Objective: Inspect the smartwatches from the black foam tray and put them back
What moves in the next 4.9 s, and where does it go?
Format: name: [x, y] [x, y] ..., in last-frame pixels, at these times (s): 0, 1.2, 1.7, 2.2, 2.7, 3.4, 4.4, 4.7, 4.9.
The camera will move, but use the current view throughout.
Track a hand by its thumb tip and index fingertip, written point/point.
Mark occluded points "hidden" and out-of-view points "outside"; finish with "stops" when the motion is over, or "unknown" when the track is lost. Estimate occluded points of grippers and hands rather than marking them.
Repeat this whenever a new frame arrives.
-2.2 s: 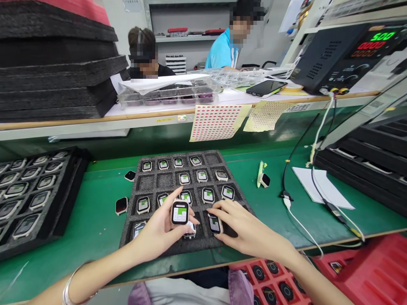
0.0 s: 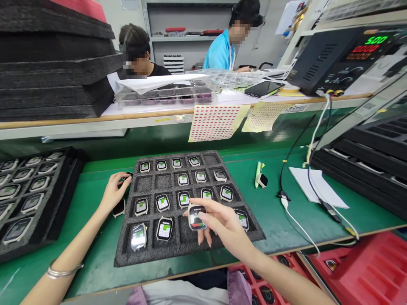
smartwatch with lit screen: [197, 217] hidden hidden [242, 216] [201, 213] [199, 220] [200, 223] [197, 222] [197, 225]
left hand: [131, 179]/[131, 176] [124, 188]/[119, 188] [131, 184]/[132, 173] [130, 184]/[127, 179] [131, 185]/[124, 183] stops

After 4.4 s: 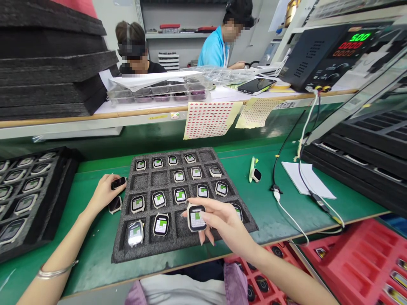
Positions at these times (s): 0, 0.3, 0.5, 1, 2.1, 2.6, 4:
smartwatch with lit screen: [196, 218] [194, 217] [193, 219] [186, 221] outside stops
smartwatch with dark screen: [118, 183] [118, 182] [118, 183] [117, 180] hidden [109, 175] hidden
black foam tray of smartwatches: [180, 195] [180, 195] [180, 195] [180, 195] [101, 223] outside outside
left hand: [127, 184]/[122, 181] [127, 184]/[121, 181] [127, 184]/[122, 181] [126, 180]/[120, 172] outside outside outside
right hand: [199, 215]/[188, 198] [196, 227]/[186, 200] [194, 231]/[185, 201] [183, 233]/[173, 216] [195, 174]/[191, 164] [13, 181]/[23, 177] outside

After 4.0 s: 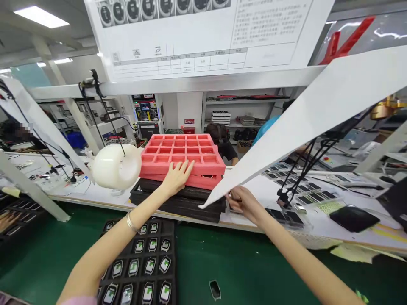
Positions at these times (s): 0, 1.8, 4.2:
smartwatch with dark screen: [216, 290] [216, 290] outside
empty red foam tray: [180, 152] [175, 142] outside
left hand: [183, 183]/[195, 162] [185, 157]/[178, 146] outside
right hand: [229, 185]/[227, 189] [216, 204]/[212, 193] outside

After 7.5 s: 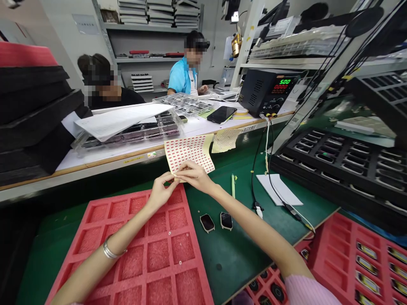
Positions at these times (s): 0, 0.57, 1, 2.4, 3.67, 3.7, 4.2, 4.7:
left hand: [180, 179]/[184, 179] [178, 180]/[178, 178] [178, 180]/[177, 174] [181, 181]/[182, 178] [180, 178]/[184, 176] [180, 178]/[184, 176] [179, 178]/[182, 180] [182, 188]/[184, 188]
right hand: [179, 176]/[174, 176] [193, 195]/[193, 197] [206, 222]/[203, 224] [193, 190]/[191, 191] [179, 176]/[176, 173] [179, 175]/[176, 173] [180, 173]/[177, 173] [226, 215]/[224, 217]

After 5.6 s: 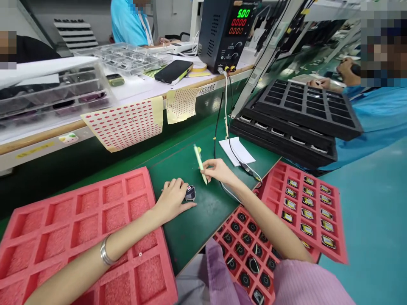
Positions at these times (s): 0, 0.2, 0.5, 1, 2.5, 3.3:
smartwatch with dark screen: [189, 193] [190, 192] [188, 193] [188, 193] [170, 197] [101, 188]
light green pen: [200, 164] [219, 180] [213, 182] [209, 178] [185, 183] [185, 199]
left hand: [196, 202]/[190, 186] [194, 200]/[189, 188] [193, 199]/[188, 189] [193, 200]/[188, 189] [175, 203]/[167, 195] [110, 190]/[105, 182]
right hand: [199, 169]/[201, 168] [202, 176]/[200, 172] [192, 183]/[193, 185] [189, 183]/[193, 188] [169, 190]/[174, 195] [165, 196]/[167, 191]

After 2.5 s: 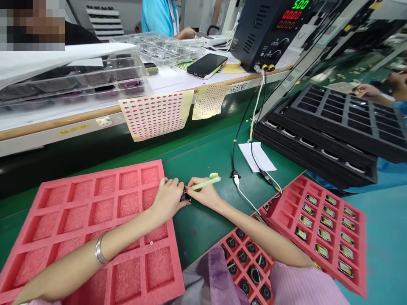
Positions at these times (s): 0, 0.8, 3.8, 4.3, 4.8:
smartwatch with dark screen: [186, 194] [124, 174] hidden hidden hidden
light green pen: [205, 183] [204, 200] [224, 180] stops
left hand: [190, 201]/[182, 191] [131, 178]/[127, 170] unknown

